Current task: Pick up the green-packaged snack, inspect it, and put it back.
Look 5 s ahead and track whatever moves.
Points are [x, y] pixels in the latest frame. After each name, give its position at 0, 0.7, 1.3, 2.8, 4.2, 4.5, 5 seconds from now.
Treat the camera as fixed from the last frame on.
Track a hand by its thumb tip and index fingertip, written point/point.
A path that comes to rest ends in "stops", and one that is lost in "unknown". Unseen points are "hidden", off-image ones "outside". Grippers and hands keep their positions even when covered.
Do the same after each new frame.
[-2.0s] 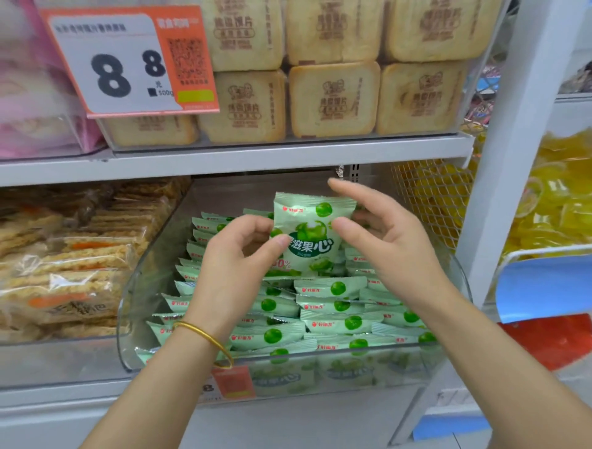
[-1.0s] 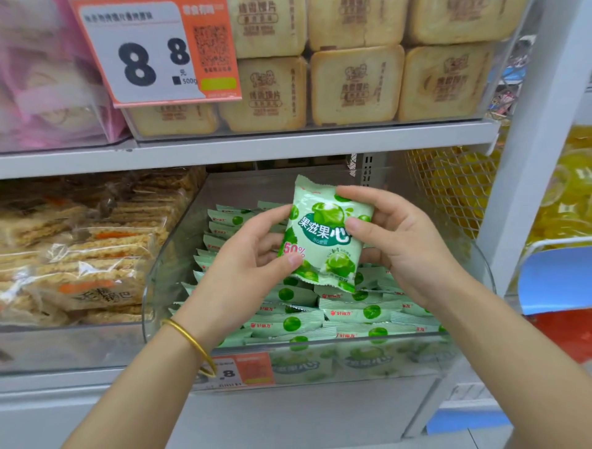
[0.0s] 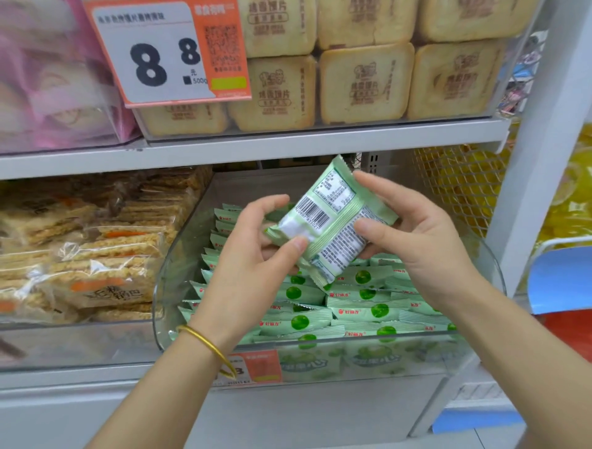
green apple candy packet: [331, 222] [328, 227] [363, 208] [347, 263] stops
green apple candy packet: hidden hidden hidden [338, 248] [321, 231] [323, 232] [335, 221]
left hand: [307, 239]/[296, 196] [305, 235]/[292, 200] [286, 215]/[303, 216] [315, 237]/[321, 231] [313, 261]/[307, 208] [310, 270]/[308, 211] [318, 256]/[307, 210]
right hand: [347, 229]/[355, 174] [354, 225]/[350, 191] [376, 204]/[377, 195] [356, 235]/[348, 236] [343, 220]/[332, 182] [355, 213]/[339, 186] [357, 216]/[358, 192]

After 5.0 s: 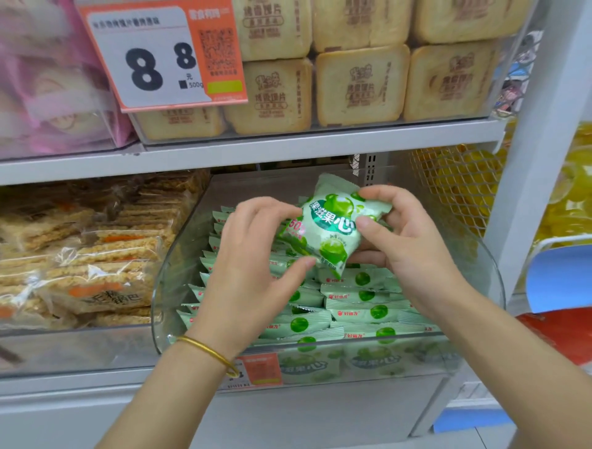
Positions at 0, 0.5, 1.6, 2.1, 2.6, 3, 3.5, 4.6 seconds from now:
green apple candy packet: [333, 223] [319, 227] [320, 228] [353, 226] [349, 236] [333, 247] [338, 251] [338, 251]
left hand: [316, 258]/[305, 212] [309, 233]/[299, 208] [284, 227]/[279, 218] [297, 248]/[301, 242] [293, 252]/[296, 253] [299, 237]/[302, 231] [311, 233]/[316, 233] [299, 216]/[302, 207]
right hand: [355, 217]/[356, 194] [350, 215]/[343, 196] [348, 232]/[341, 181] [360, 216]/[356, 201] [355, 226]/[342, 210] [338, 231]/[335, 228] [351, 220]/[343, 219] [343, 223]/[335, 205]

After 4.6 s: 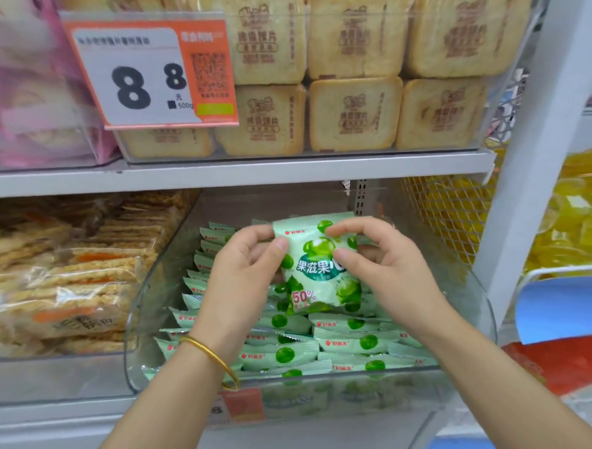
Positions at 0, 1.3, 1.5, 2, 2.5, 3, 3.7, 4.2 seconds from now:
green apple candy packet: [318, 264] [326, 243] [328, 241] [327, 247] [312, 251] [336, 240] [329, 260] [324, 264]
left hand: [288, 240]/[292, 230] [294, 255]/[295, 217] [299, 260]/[293, 211] [301, 273]/[312, 228] [275, 247]/[264, 223] [277, 232]/[285, 222] [285, 246]/[291, 226] [281, 248]/[292, 225]
right hand: [333, 248]/[325, 231] [337, 239]/[358, 185] [338, 243]/[348, 196] [344, 239]/[346, 216] [358, 234]/[348, 204] [354, 229]/[359, 233] [370, 263]/[338, 249] [350, 253]/[326, 251]

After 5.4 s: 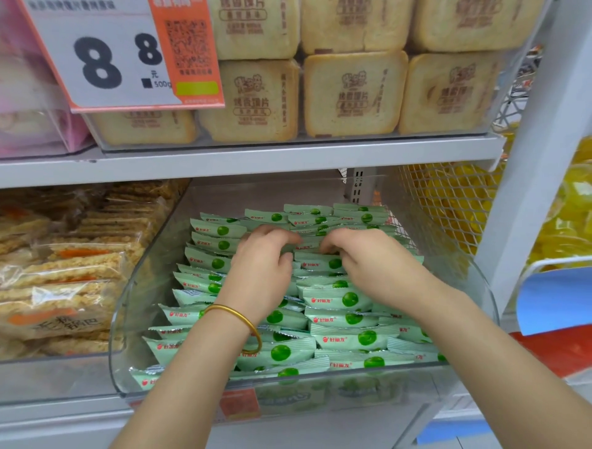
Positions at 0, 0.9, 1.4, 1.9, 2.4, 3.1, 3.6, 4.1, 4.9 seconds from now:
green apple candy packet: hidden [314, 252] [324, 239] [307, 243] [317, 237] [320, 237] [309, 239] [319, 242] [309, 240]
left hand: [284, 247]/[302, 233] [265, 262]/[307, 256] [293, 249]/[302, 226] [277, 255]/[266, 203] [297, 283]/[302, 206] [293, 278]/[305, 213] [299, 256]/[298, 235] [298, 261]/[303, 231] [278, 222]/[283, 225]
right hand: [348, 249]/[317, 243] [328, 232]/[325, 234] [340, 211]/[335, 202] [331, 236]/[319, 206] [344, 231]/[330, 201] [347, 232]/[332, 206] [351, 236]/[330, 210] [329, 240]/[327, 215] [340, 256]/[316, 218]

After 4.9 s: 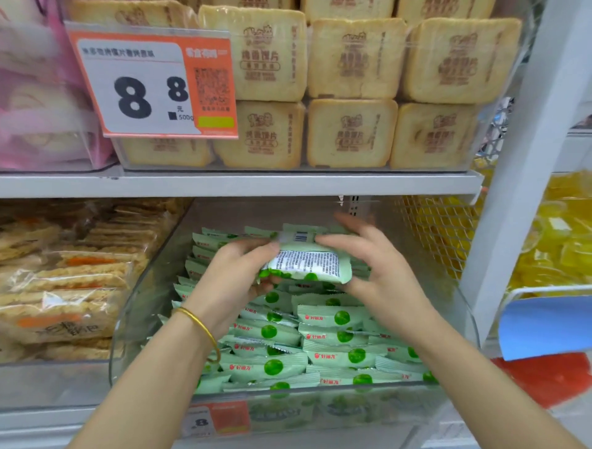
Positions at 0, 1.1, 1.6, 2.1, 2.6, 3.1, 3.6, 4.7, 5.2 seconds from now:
green apple candy packet: [305, 259] [311, 267] [308, 280] hidden hidden hidden hidden hidden hidden
green apple candy packet: hidden hidden hidden [303, 263] [313, 244] [301, 253] [298, 266] [306, 268] [305, 262]
left hand: [278, 241]/[281, 244] [283, 259]/[298, 243] [279, 269]/[301, 265] [261, 270]/[294, 265] [279, 253]/[286, 232] [280, 255]/[291, 252] [291, 308]/[288, 257] [333, 329]/[301, 243] [286, 259]/[294, 244]
right hand: [334, 276]/[313, 239] [324, 254]/[318, 254] [335, 269]/[317, 271] [324, 259]/[315, 254] [333, 234]/[327, 234] [345, 247]/[330, 224] [315, 307]/[314, 222] [327, 276]/[327, 237] [331, 260]/[328, 239]

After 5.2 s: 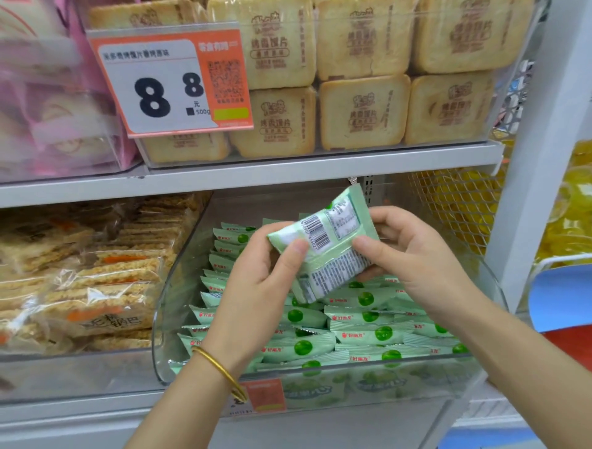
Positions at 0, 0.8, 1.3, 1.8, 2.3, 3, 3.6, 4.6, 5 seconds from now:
green apple candy packet: [327, 244] [327, 255] [337, 227] [324, 249] [319, 263] hidden hidden hidden hidden
green apple candy packet: hidden hidden hidden hidden hidden hidden hidden [324, 224] [315, 235]
left hand: [309, 240]/[315, 227] [305, 239]/[287, 220] [307, 256]/[304, 240] [308, 261]/[299, 240] [304, 255]/[301, 233] [311, 254]/[316, 236] [310, 254]/[317, 234] [312, 238]/[291, 197] [306, 241]/[305, 213]
right hand: [352, 241]/[347, 221] [352, 265]/[329, 223] [339, 229]/[353, 218] [332, 248]/[330, 231] [326, 257]/[333, 265] [340, 244]/[321, 239] [330, 248]/[313, 239] [332, 247]/[320, 212] [344, 253]/[321, 212]

